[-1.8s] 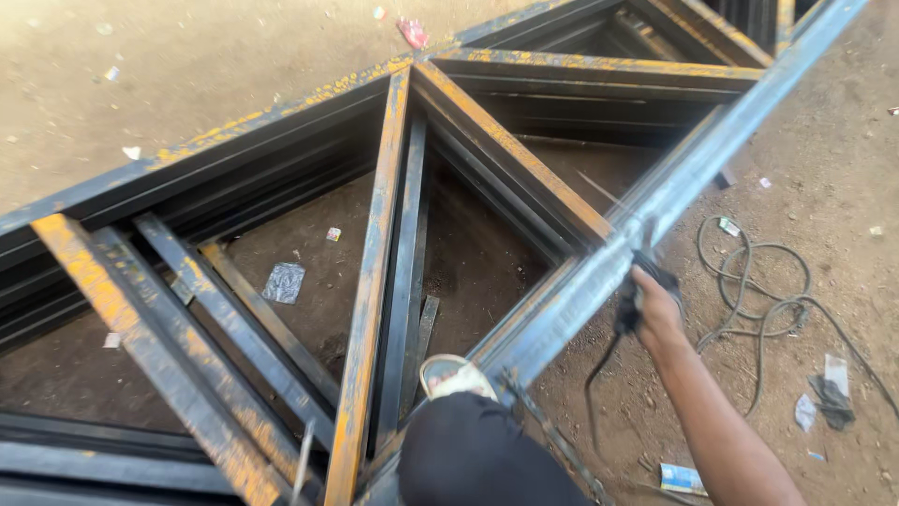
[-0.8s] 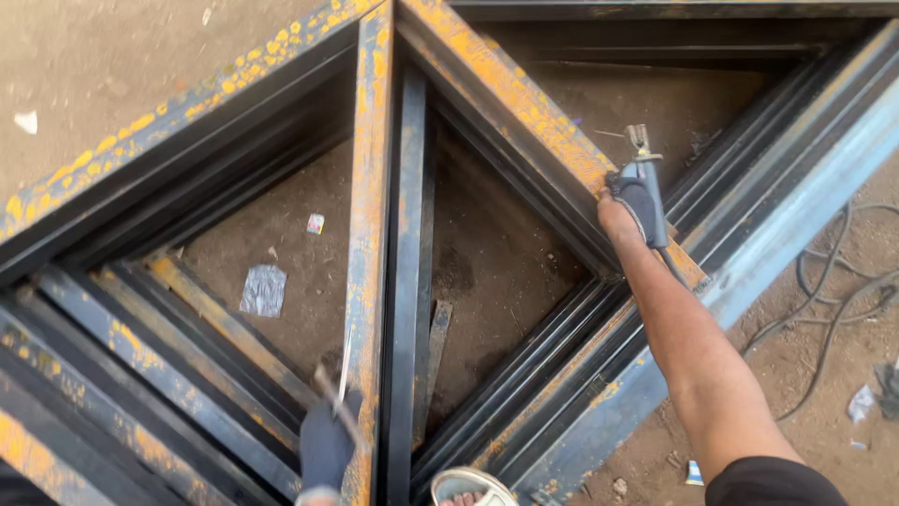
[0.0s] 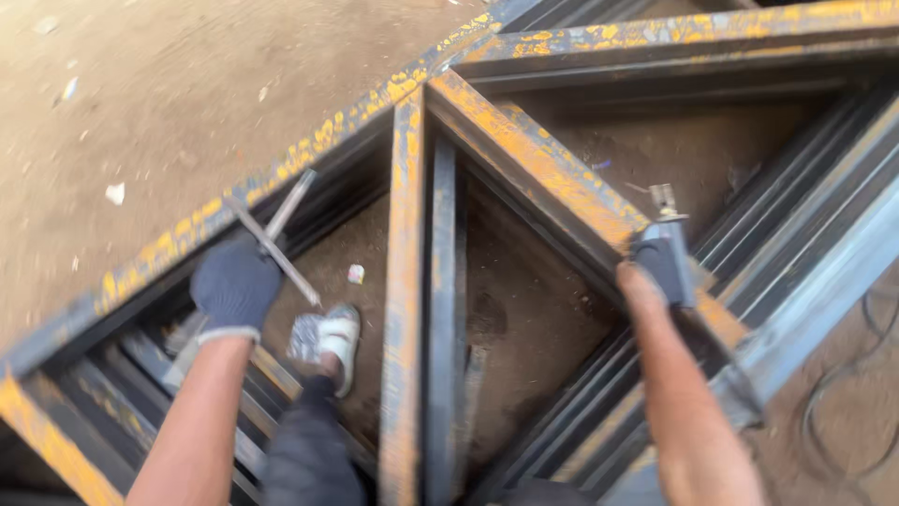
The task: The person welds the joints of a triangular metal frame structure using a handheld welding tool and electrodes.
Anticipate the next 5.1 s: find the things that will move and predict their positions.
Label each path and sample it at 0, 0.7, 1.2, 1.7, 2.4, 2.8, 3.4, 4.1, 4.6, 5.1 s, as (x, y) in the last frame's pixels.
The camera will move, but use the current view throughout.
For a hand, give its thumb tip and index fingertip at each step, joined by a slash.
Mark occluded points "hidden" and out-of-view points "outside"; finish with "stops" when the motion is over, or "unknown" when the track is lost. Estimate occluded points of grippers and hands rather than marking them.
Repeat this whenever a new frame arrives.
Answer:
welding electrode holder with cable: (673, 246) outside outside (512, 33) (505, 16) (510, 22) (494, 25) stops
T-shaped chipping hammer bunched with spare electrodes: (267, 245) (272, 183) (285, 170) (265, 166) (298, 130) (336, 130) (389, 104) (390, 108) (389, 140) (392, 153)
left hand: (280, 242)/(265, 258) (273, 187)/(263, 185) (287, 174)/(280, 170) (286, 167)/(278, 159) (304, 131)/(302, 127) (349, 121)/(341, 142) (415, 111)/(402, 116) (401, 105)/(396, 108) (397, 140)/(392, 129) (392, 156)/(389, 147)
right hand: (635, 254)/(652, 245) outside (504, 4)/(513, 26) (501, 98)/(514, 92) (482, 91)/(488, 101) (484, 82)/(508, 80) (448, 73)/(425, 86) (421, 145)/(417, 143) (421, 104)/(421, 115) (391, 63)/(415, 71)

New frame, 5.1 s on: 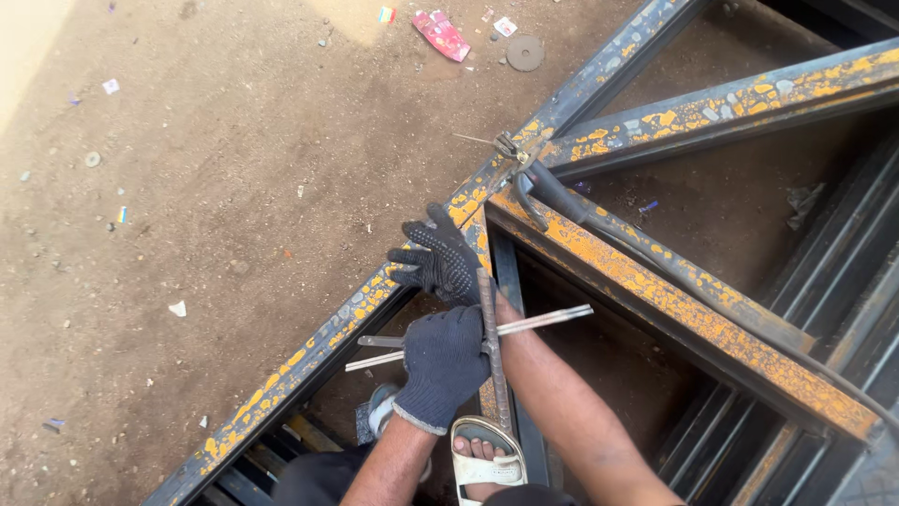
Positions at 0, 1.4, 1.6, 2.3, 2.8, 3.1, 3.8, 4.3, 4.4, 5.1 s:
welding electrode holder with cable: (542, 180) (542, 180) (542, 180) (542, 180) (596, 191) (588, 174) hidden hidden hidden (597, 305)
T-shaped chipping hammer bunched with spare electrodes: (490, 335) (637, 80) (576, 87) (486, 91) (476, 57) (502, 74) outside (416, 18) (425, 25) (400, 31)
left hand: (492, 339)/(483, 329) (651, 83)/(635, 101) (596, 88)/(585, 113) (492, 97)/(477, 116) (480, 63)/(462, 73) (496, 79)/(487, 86) (466, 1)/(455, 12) (420, 23)/(409, 31) (421, 31)/(411, 35) (404, 38)/(390, 46)
right hand: (427, 231)/(433, 211) (627, 110)/(632, 99) (626, 61)/(617, 86) (572, 120)/(608, 103) (576, 224)/(598, 221) (572, 196)/(576, 180) outside (840, 363)/(856, 385) (760, 361)/(786, 383) (541, 303)/(569, 314)

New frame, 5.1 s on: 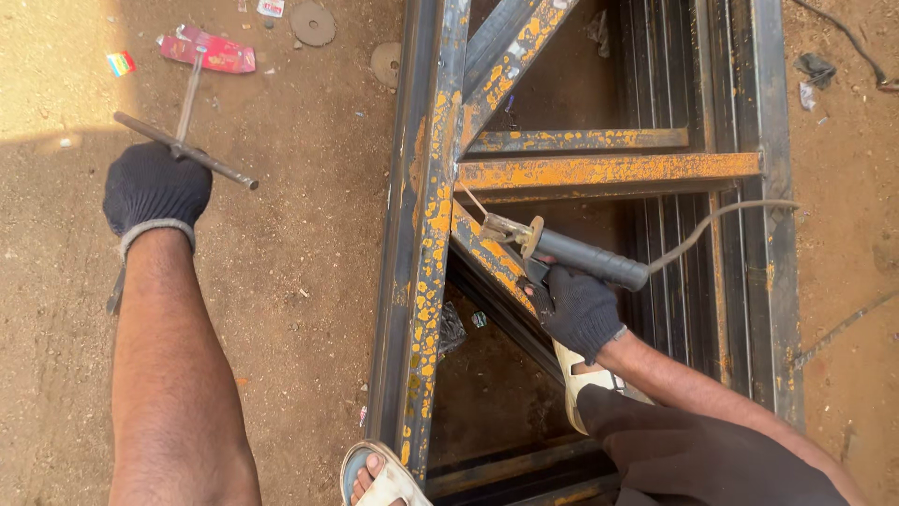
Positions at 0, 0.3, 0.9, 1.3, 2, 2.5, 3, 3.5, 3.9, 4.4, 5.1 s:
welding electrode holder with cable: (565, 249) (552, 237) (555, 240) (556, 236) (566, 196) (563, 226) (571, 248) (567, 246) stops
T-shaped chipping hammer bunched with spare electrodes: (180, 146) (198, 142) (203, 145) (204, 145) (218, 157) (229, 164) (240, 175) (246, 180) stops
left hand: (194, 152)/(181, 167) (210, 149)/(193, 162) (217, 154)/(197, 169) (216, 158)/(201, 170) (222, 170)/(208, 179) (230, 177)/(221, 179) (237, 194)/(224, 189) (242, 199)/(224, 201) (240, 200)/(225, 206) stops
right hand: (533, 287)/(554, 274) (521, 275)/(541, 261) (524, 276)/(542, 269) (523, 273)/(538, 262) (527, 231)/(542, 225) (530, 259)/(547, 254) (541, 290)/(557, 282) (535, 286)/(552, 269) stops

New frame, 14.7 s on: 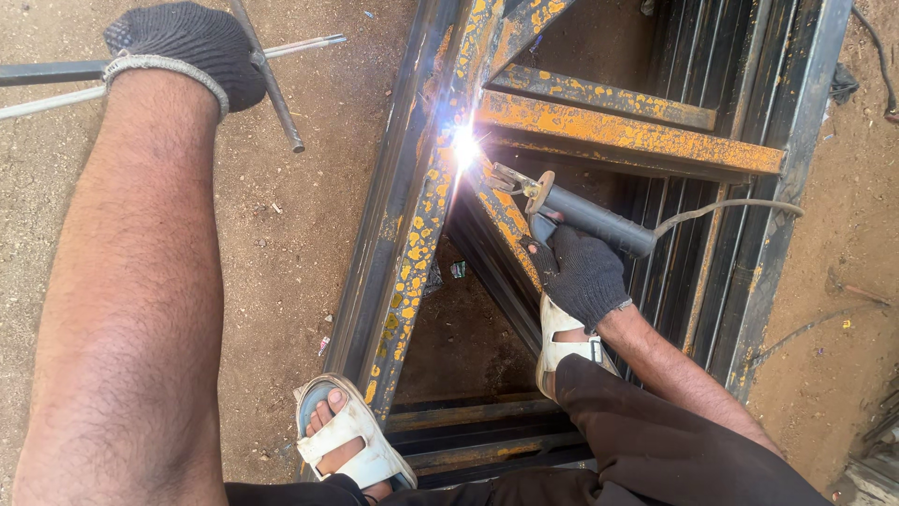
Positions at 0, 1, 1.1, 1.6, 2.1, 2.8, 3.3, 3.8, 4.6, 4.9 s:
left hand: (244, 81)/(220, 73) (244, 85)/(222, 74) (245, 87)/(221, 75) (242, 86)/(221, 71) (247, 79)/(222, 64) (249, 84)/(228, 64) (247, 79)/(228, 63) stops

